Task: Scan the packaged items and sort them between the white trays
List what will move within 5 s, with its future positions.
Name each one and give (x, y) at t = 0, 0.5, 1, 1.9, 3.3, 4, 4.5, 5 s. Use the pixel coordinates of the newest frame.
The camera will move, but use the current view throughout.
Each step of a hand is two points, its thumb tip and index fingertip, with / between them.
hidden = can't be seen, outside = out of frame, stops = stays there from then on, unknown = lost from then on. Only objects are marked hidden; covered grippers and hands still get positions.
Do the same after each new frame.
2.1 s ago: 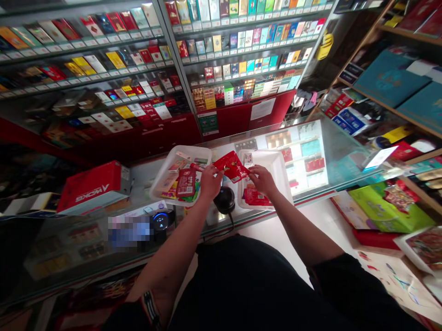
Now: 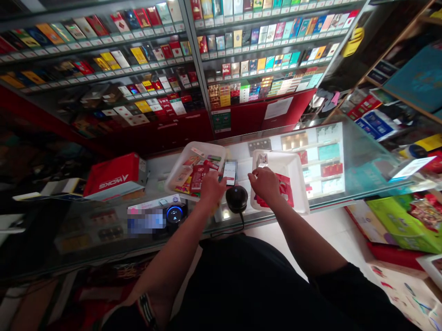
dark red snack pouch: (199, 177) (199, 177) (201, 179) (212, 164) (237, 167) (272, 172) (277, 184) (277, 189)
left hand: (224, 177)/(223, 176) (196, 179)/(194, 177) (195, 183)/(194, 182) (205, 176)/(206, 177) (223, 177)/(224, 177) (263, 183)/(265, 184) (278, 194)/(275, 202) (279, 198)/(278, 202)
right hand: (251, 173)/(253, 175) (215, 172)/(218, 174) (206, 177)/(207, 179) (216, 164)/(219, 166) (244, 169)/(242, 170) (280, 173)/(279, 176) (288, 182)/(287, 186) (285, 185)/(285, 189)

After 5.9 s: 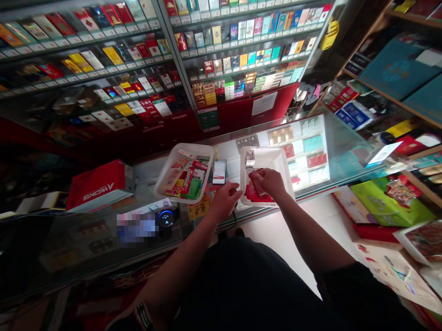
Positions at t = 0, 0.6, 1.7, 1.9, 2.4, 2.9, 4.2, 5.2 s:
thin red sausage stick: (187, 180) (187, 180) (188, 180) (191, 181) (199, 177) (209, 177) (232, 173) (251, 185)
left hand: (242, 192)/(241, 187) (186, 190)/(186, 187) (181, 190)/(184, 188) (179, 189)/(182, 188) (185, 180)/(185, 180) (192, 178)/(194, 178) (216, 172)/(217, 173) (250, 167)/(248, 172)
right hand: (257, 175)/(258, 176) (205, 173)/(207, 172) (196, 172)/(194, 165) (202, 168)/(200, 165) (215, 172)/(214, 170) (224, 170)/(222, 173) (249, 171)/(246, 171) (259, 197)/(256, 197)

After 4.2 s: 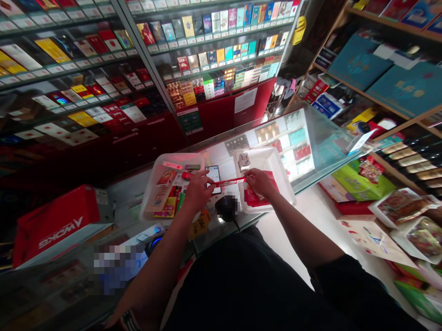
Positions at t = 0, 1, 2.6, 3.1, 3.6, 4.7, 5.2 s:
thin red sausage stick: (230, 181) (252, 189) hidden hidden hidden hidden hidden
long beige snack packet: (160, 194) (160, 194) (164, 187) (164, 195) (167, 191) (205, 176) (218, 166)
left hand: (213, 184)/(214, 185) (247, 172)/(246, 178) (161, 207)/(163, 207) (165, 205)/(167, 206) (163, 203)/(165, 205) (198, 191)/(200, 192) (210, 181)/(212, 183)
right hand: (248, 177)/(244, 177) (262, 202)/(258, 203) (164, 200)/(169, 204) unknown

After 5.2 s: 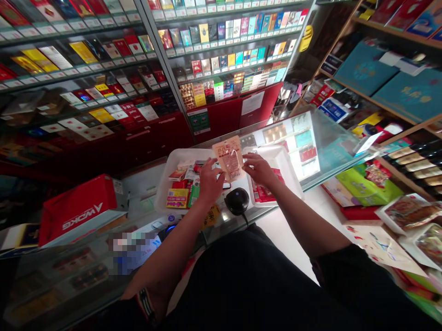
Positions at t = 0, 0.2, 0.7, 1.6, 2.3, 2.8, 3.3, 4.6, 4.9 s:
long beige snack packet: (230, 160) (245, 157) (275, 169) (279, 172) (280, 178) stops
small yellow and pink box: (178, 198) (178, 198) (178, 198) (178, 198) (178, 198) (179, 199) (180, 197) (224, 173) (229, 176)
left hand: (223, 173)/(225, 175) (235, 169)/(238, 171) (269, 174)/(271, 178) (269, 178)/(269, 179) (180, 190)/(179, 188) (169, 199)/(170, 199) (171, 198)/(172, 196) (221, 183)/(220, 177) (221, 179)/(227, 177)
right hand: (243, 168)/(242, 171) (257, 168)/(255, 172) (287, 175)/(284, 179) (279, 172)/(277, 171) (217, 184)/(216, 183) (186, 200)/(192, 196) unknown

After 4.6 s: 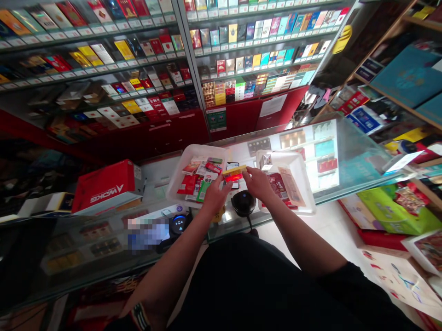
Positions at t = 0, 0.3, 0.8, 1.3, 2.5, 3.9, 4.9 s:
small yellow and pink box: (235, 173) (239, 176) (246, 173) (281, 180) stops
red snack bag with white lettering: (187, 185) (187, 185) (187, 185) (187, 185) (187, 185) (188, 185) (194, 177)
left hand: (230, 181)/(230, 176) (231, 178)/(237, 177) (240, 178)/(236, 172) (290, 188)/(282, 176) (228, 190)/(225, 185) (182, 187)/(185, 186) (184, 178)/(187, 174)
right hand: (245, 171)/(242, 172) (249, 172)/(246, 177) (258, 170)/(253, 173) (291, 168)/(290, 168) (249, 178)/(247, 173) (185, 185)/(187, 186) (199, 175)/(196, 180)

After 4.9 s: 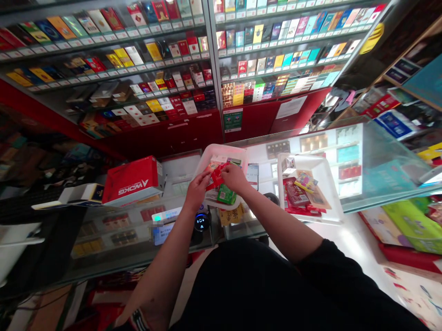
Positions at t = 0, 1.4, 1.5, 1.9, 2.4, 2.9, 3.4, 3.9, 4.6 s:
red snack bag with white lettering: (218, 176) (249, 173) (251, 172) (256, 171) (245, 159) (255, 157) (262, 161) (259, 168) (267, 169)
left hand: (210, 176)/(211, 172) (232, 167)/(231, 169) (235, 170)/(232, 169) (253, 179)/(249, 170) (252, 170)/(247, 170) (260, 167)/(256, 166) (260, 166)/(255, 169) (255, 173)/(254, 176) (261, 174)/(262, 177)
right hand: (223, 174)/(220, 179) (261, 162)/(261, 166) (264, 161)/(264, 165) (265, 157)/(269, 162) (264, 175)/(261, 178) (267, 177)/(264, 178) (273, 176)/(272, 180) (274, 178)/(272, 179) (283, 179)/(280, 182)

